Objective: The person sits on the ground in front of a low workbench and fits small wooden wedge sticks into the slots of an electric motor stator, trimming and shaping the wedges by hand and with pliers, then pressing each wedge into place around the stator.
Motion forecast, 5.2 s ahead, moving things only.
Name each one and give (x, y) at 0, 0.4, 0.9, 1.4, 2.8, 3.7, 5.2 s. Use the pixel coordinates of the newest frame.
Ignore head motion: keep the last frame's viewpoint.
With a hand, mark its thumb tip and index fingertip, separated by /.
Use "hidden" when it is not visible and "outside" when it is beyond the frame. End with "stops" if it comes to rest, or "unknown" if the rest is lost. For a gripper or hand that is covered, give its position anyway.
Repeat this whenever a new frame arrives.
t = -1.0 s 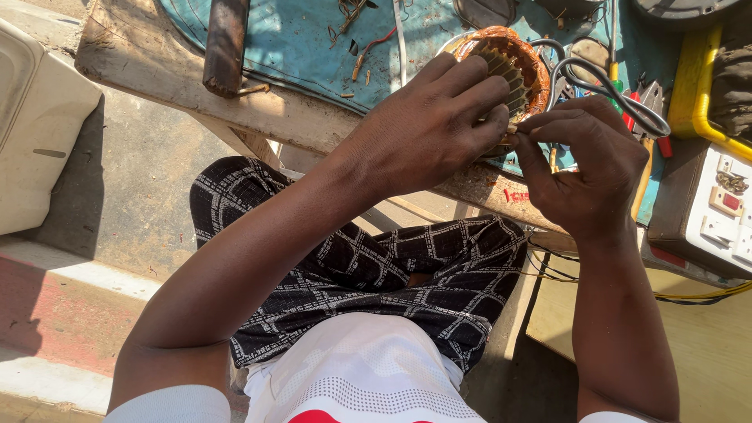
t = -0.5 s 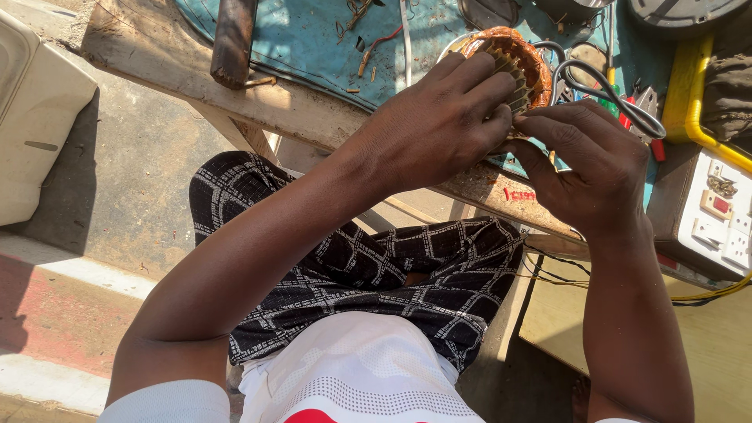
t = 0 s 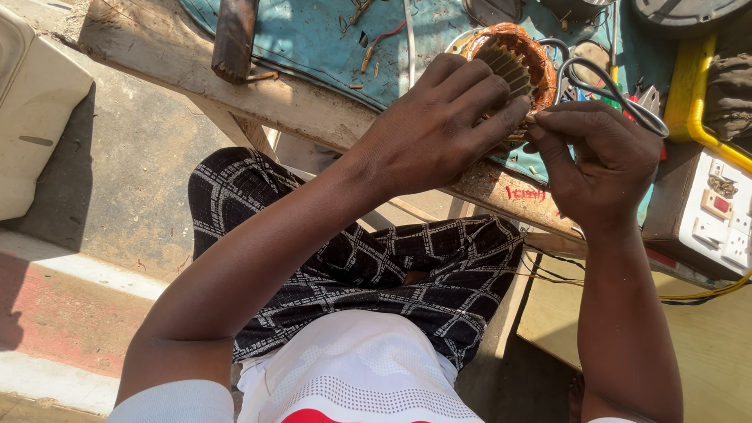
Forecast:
small wooden wedge stick: (530, 118) (532, 125) (521, 131) (515, 137) (507, 138) (508, 138) (519, 128)
left hand: (491, 141)/(522, 100) (495, 147)/(524, 114) (492, 150)/(511, 117) (491, 162)/(510, 124) (496, 147)/(522, 103) (472, 123)/(467, 108) (497, 154)/(524, 118)
right hand: (535, 125)/(543, 119) (533, 125)/(544, 127) (519, 137)/(531, 132) (510, 150)/(526, 134) (509, 145)/(523, 142) (518, 144)/(530, 142) (523, 147)/(538, 142)

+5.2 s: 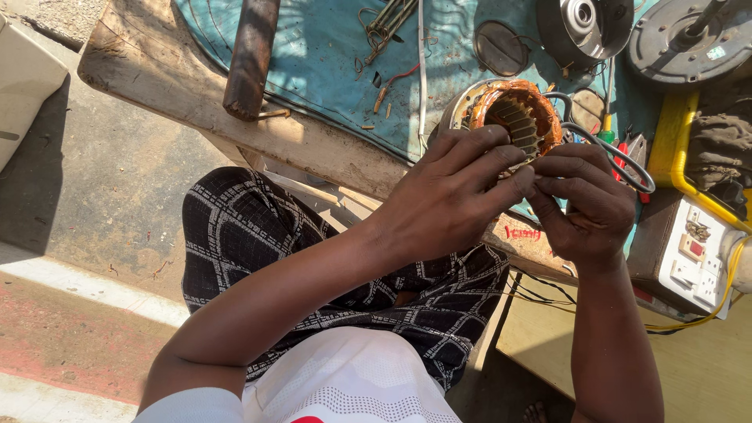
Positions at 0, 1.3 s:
left hand: (500, 196)/(529, 168) (488, 213)/(505, 191)
right hand: (521, 186)/(536, 184) (501, 193)/(518, 186)

